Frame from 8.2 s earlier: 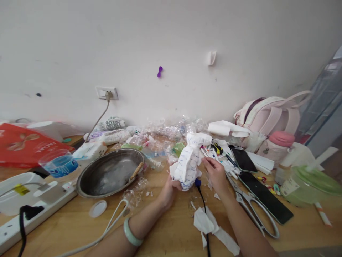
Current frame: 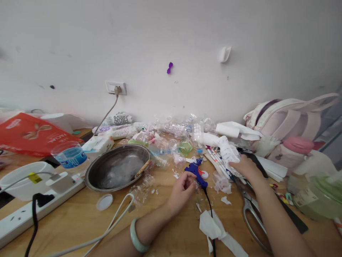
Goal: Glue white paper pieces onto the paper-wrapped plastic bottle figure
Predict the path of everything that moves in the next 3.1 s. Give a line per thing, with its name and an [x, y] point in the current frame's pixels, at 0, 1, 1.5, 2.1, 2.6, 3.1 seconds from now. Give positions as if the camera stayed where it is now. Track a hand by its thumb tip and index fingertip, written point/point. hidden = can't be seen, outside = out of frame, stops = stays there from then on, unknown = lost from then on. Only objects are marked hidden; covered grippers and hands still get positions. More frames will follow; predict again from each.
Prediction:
white paper-wrapped bottle figure: [229, 153] [237, 163] stops
clear plastic bottle piece: hidden hidden [176, 152] [174, 160] [176, 163] [185, 170]
left hand: [198, 183]/[196, 178] [189, 173]/[187, 173] [182, 168]/[188, 173] [174, 158]/[178, 158] [174, 159]/[181, 158] [180, 163]/[185, 160]
right hand: [231, 162]/[241, 157] [243, 157]/[238, 155] [174, 146]/[176, 147] [195, 176]/[187, 168] [218, 175]/[215, 175] [254, 216]/[258, 220]

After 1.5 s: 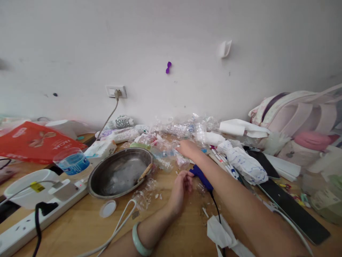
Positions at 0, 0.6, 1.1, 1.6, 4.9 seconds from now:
clear plastic bottle piece: [179, 153] [177, 163] [179, 166] [189, 173] [170, 164]
left hand: [185, 171]/[192, 176] [176, 161]/[181, 160] [177, 162]/[184, 160] [183, 166]/[189, 162] [167, 160]/[178, 156]
right hand: [177, 148]/[179, 149] [199, 180]/[191, 171] [225, 177]/[222, 176] [267, 220]/[271, 224] unknown

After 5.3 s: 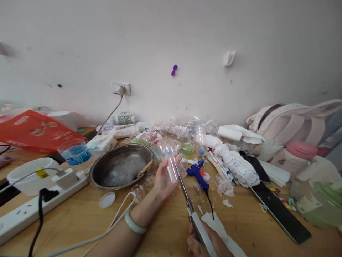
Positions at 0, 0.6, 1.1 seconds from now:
right hand: [184, 236]/[186, 238] [187, 233]/[193, 241] [186, 233]/[197, 241]

